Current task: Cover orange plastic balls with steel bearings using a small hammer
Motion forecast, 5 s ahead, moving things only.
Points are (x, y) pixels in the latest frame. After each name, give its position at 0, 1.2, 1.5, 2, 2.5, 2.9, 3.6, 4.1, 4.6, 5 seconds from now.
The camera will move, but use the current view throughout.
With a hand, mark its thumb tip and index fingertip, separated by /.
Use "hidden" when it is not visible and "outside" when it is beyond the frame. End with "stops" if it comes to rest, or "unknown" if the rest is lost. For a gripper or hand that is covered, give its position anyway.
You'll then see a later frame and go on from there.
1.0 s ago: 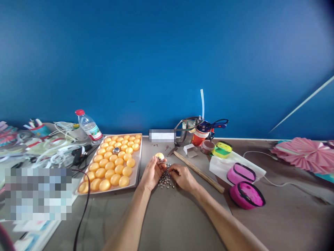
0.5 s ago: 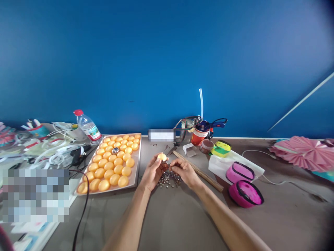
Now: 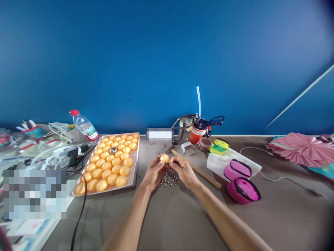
left hand: (164, 162)/(165, 156) (167, 163)/(166, 158) (167, 163)/(167, 158) (160, 159)/(160, 150) (160, 159)/(160, 151) (160, 159)/(161, 151) (161, 160)/(161, 150) (164, 161)/(163, 153) (166, 163)/(165, 158) (167, 165)/(165, 158)

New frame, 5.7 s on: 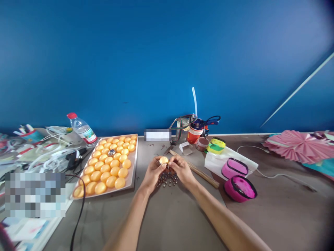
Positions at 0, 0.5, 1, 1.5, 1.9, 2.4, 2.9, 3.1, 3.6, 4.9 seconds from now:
left hand: (165, 165)/(164, 160) (158, 159)/(160, 154) (161, 161)/(161, 152) (160, 161)/(159, 151) (160, 161)/(158, 151) (158, 159)/(158, 152) (159, 159)/(159, 153) (159, 159)/(159, 152) (161, 161)/(162, 154) (164, 163)/(165, 156)
right hand: (169, 161)/(172, 164) (171, 167)/(168, 165) (167, 171)/(167, 171) (170, 169)/(167, 170) (173, 167)/(168, 167) (173, 166)/(168, 167) (173, 164)/(168, 164) (172, 163)/(169, 162) (171, 161)/(171, 161) (169, 163)/(169, 165)

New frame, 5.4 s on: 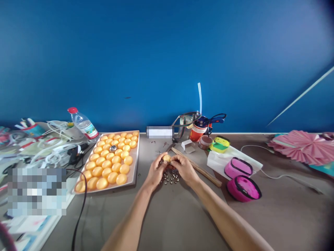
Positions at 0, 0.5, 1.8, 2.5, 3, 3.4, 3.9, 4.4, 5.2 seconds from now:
right hand: (172, 162)/(172, 163) (176, 158)/(175, 157) (178, 162)/(173, 161) (173, 160)/(172, 162) (175, 158)/(175, 158) (173, 160)/(174, 161) (171, 160)/(172, 162) (171, 161)/(173, 162) (181, 154)/(180, 155)

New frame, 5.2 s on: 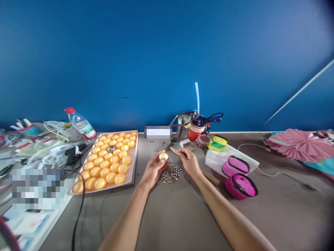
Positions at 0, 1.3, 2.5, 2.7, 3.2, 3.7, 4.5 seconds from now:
orange plastic ball with steel studs: (163, 157) (151, 153) (150, 153) (150, 153) (151, 153) (157, 156) (157, 154)
small wooden-handled hammer: (192, 163) (178, 165) (181, 163) (187, 162) (190, 164) stops
left hand: (164, 161)/(164, 151) (148, 151)/(152, 152) (146, 150)/(152, 150) (147, 151)/(150, 149) (148, 152)/(150, 147) (155, 155)/(158, 149) (157, 157)/(158, 150)
right hand: (179, 153)/(178, 154) (175, 161)/(171, 163) (175, 160)/(172, 162) (180, 157)/(179, 157) (177, 159)/(173, 155) (173, 163)/(171, 165) (172, 157)/(171, 158)

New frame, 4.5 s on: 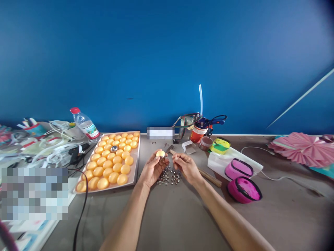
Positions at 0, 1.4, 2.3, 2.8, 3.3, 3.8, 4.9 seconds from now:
orange plastic ball with steel studs: (160, 154) (163, 156) (166, 157) (167, 157) (167, 158) (168, 160) (162, 155)
left hand: (160, 157)/(161, 151) (162, 155)/(166, 155) (166, 160)/(166, 152) (167, 161)/(167, 152) (169, 162)/(167, 153) (170, 163)/(168, 154) (164, 159)/(163, 150)
right hand: (175, 157)/(174, 158) (170, 161)/(171, 161) (171, 161)/(171, 161) (172, 160)/(172, 162) (173, 161)/(172, 163) (172, 161)/(174, 163) (178, 164)/(174, 165)

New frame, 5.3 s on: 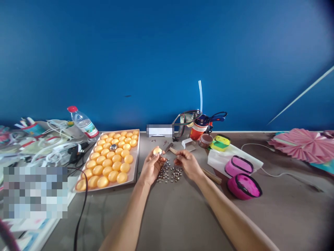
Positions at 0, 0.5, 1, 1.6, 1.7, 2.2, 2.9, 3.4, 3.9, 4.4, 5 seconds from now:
orange plastic ball with steel studs: (158, 152) (159, 153) (162, 154) (165, 156) (165, 156) (165, 157) (166, 159) (163, 155) (159, 152) (160, 152) (163, 154)
left hand: (159, 154)/(158, 146) (161, 155)/(160, 147) (164, 157)/(164, 149) (166, 160)/(166, 154) (167, 160)/(166, 154) (167, 161)/(166, 154) (170, 163)/(167, 155) (165, 159)/(165, 152) (159, 154)/(159, 148) (159, 155)/(160, 150) (163, 157)/(163, 151)
right hand: (176, 156)/(177, 155) (175, 156)/(176, 156) (174, 156)/(175, 157) (172, 158)/(173, 159) (172, 158)/(172, 160) (172, 160)/(172, 161) (172, 161)/(173, 161) (175, 157)/(174, 157) (173, 166)/(167, 165) (178, 160)/(174, 160) (175, 155)/(175, 156)

